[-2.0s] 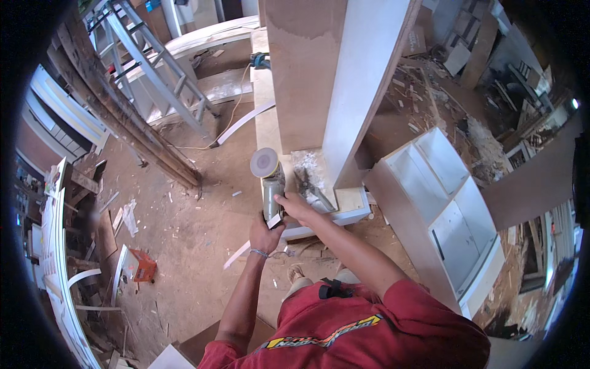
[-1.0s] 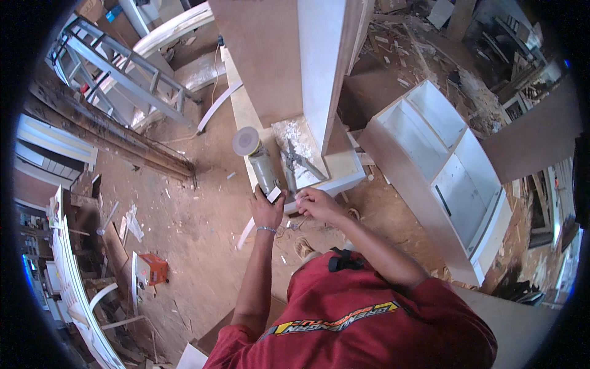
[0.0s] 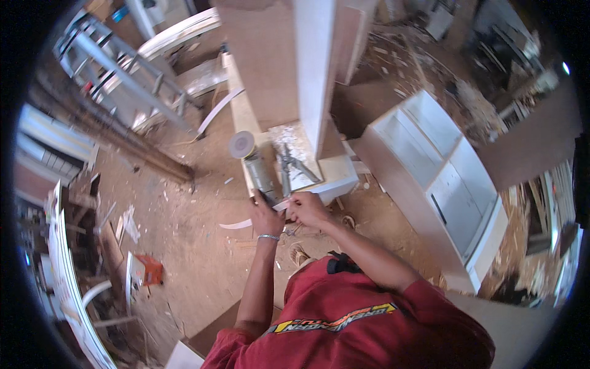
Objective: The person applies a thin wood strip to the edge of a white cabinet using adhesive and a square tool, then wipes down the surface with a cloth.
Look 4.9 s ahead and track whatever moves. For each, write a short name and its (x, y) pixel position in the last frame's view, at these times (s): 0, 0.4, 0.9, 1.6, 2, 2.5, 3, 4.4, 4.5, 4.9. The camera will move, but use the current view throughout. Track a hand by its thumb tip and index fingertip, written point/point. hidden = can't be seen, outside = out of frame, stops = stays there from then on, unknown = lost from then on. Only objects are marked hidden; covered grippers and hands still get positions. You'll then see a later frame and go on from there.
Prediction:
angle grinder with sanding disc: (256, 170) (268, 176) (268, 176) (268, 176) (268, 176) (268, 176) hidden hidden hidden hidden
short white edging strip: (249, 223) (290, 221) (366, 218) (467, 147) (454, 149) (436, 75) (392, 32) (445, 66) (444, 72) (416, 99)
left hand: (281, 207)/(255, 190) (280, 219)/(255, 200) (266, 185)/(245, 181) (464, 147)/(461, 139) (446, 149)/(443, 153) (413, 69)/(406, 66) (391, 32)/(383, 29) (436, 69)/(441, 74) (430, 76)/(434, 81) (398, 109)/(399, 114)
right hand: (288, 203)/(291, 208) (313, 207)/(315, 211) (427, 201)/(424, 197) (469, 153)/(470, 144) (459, 145)/(456, 144) (427, 62)/(426, 60) (396, 32)/(393, 32) (434, 75)/(430, 74) (420, 81)/(419, 79) (374, 91)/(375, 89)

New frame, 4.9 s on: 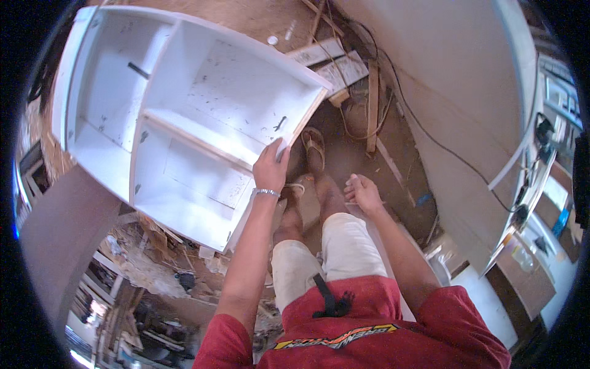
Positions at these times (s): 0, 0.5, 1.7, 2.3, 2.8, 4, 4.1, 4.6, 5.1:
short white edging strip: (251, 203) (289, 139) (296, 135) (294, 140) (299, 127) (295, 137) (294, 138) (292, 142) (271, 172)
left hand: (288, 150)/(281, 141) (325, 100)/(317, 91) (322, 104)/(317, 94) (322, 103)/(316, 94) (298, 140)/(291, 130) (292, 150)/(287, 140) (291, 150)/(286, 141) (290, 152)/(285, 141) (254, 189)/(249, 187)
right hand: (354, 175)/(348, 185) (338, 164)/(334, 171) (327, 94)/(328, 100) (324, 91)/(328, 96) (325, 98)/(320, 91) (309, 131)/(304, 126) (308, 130)/(304, 126) (301, 146)/(295, 141) (291, 165)/(282, 159)

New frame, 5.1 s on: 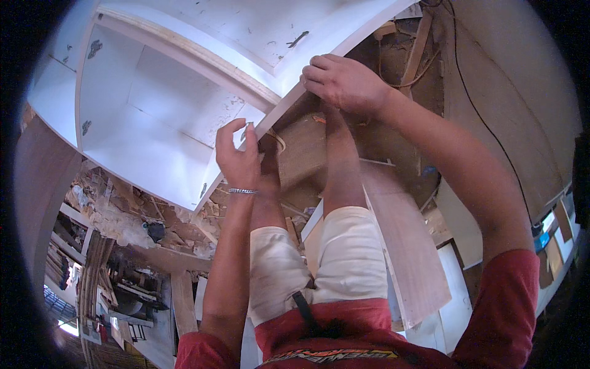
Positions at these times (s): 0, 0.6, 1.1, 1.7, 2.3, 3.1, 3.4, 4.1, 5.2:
short white edging strip: (288, 101) (286, 102) (298, 80) (310, 65) (323, 65) (308, 69) (310, 69) (298, 61) (363, 51)
left hand: (251, 126)/(244, 122) (272, 112)/(265, 107) (253, 86)/(252, 73) (280, 98)/(272, 94) (286, 101)/(280, 98) (257, 88)/(249, 78) (272, 113)/(267, 105) (261, 115)/(264, 111) (315, 157)/(307, 149)
right hand: (325, 93)/(311, 81) (312, 103)/(299, 90) (301, 106)/(296, 91) (321, 62)/(322, 73) (398, 6)/(400, 16) (335, 61)/(332, 61) (272, 122)/(270, 121) (261, 118)/(254, 125) (443, 171)/(439, 168)

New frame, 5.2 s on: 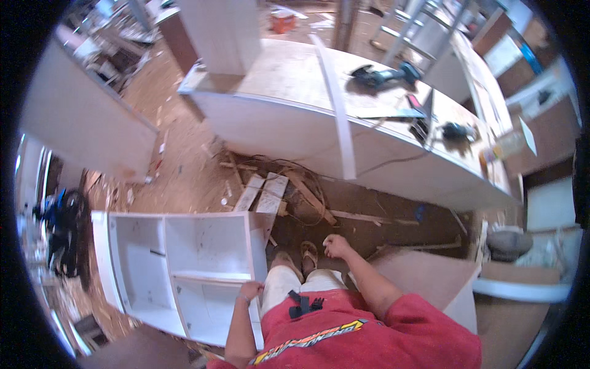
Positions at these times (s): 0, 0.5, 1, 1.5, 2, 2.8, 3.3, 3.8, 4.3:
left hand: (265, 289)/(264, 288) (152, 260)/(153, 258) (108, 119)/(106, 118) (117, 106)/(119, 106) (140, 85)/(141, 90) outside/(241, 0) (250, 7)/(247, 10) outside outside
right hand: (327, 244)/(324, 246) (296, 141)/(298, 138) (220, 102)/(227, 87) (154, 95)/(164, 94) (150, 76)/(154, 79) (220, 77)/(225, 83) outside outside outside

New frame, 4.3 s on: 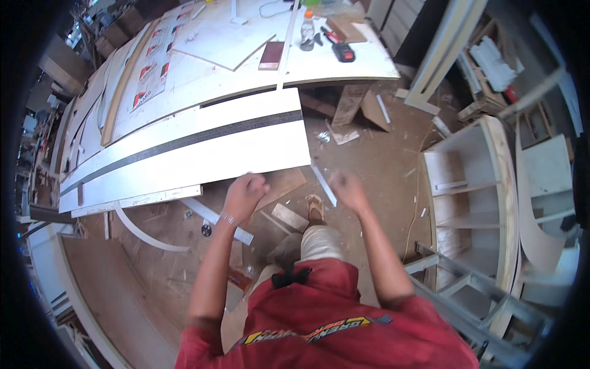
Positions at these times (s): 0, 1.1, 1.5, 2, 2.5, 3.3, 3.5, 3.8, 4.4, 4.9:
long dark edging strip with pale back: (184, 140) (135, 134) (121, 152) (133, 136) (145, 121) (190, 112) (220, 107) (160, 69) (63, 153) (46, 104)
left hand: (267, 188)/(260, 182) (235, 147)/(225, 129) (223, 151)/(213, 137) (211, 150)/(210, 140) (216, 140)/(215, 138) (234, 121)/(234, 120) (236, 121)/(235, 119) (174, 114)/(177, 116) (85, 114)/(67, 120) (156, 249)/(160, 251)
right hand: (331, 179)/(337, 178) (239, 149)/(239, 132) (245, 146)/(247, 135) (234, 142)/(230, 136) (232, 130)/(230, 127) (251, 118)/(253, 117) (276, 97)/(280, 99) (244, 49)/(245, 48) (84, 111)/(85, 110) unknown

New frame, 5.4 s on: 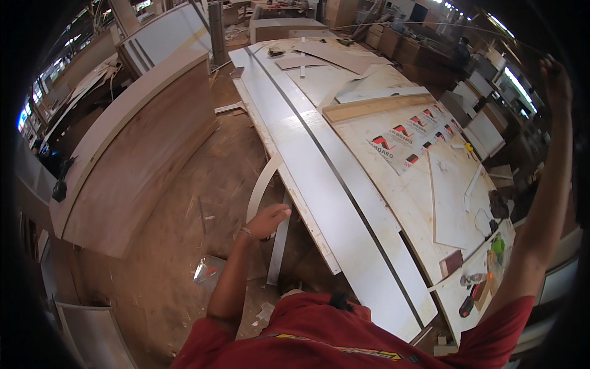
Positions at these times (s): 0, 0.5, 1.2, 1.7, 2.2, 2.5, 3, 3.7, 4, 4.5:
long dark edging strip with pale back: (415, 25) (391, 106) (346, 210) (255, 357) outside (107, 352) (73, 308) hidden hidden hidden
left hand: (289, 214)/(287, 209) (343, 208)/(345, 208) (321, 225)/(332, 205) outside outside (149, 359)/(144, 350) (69, 318)/(68, 313) unknown

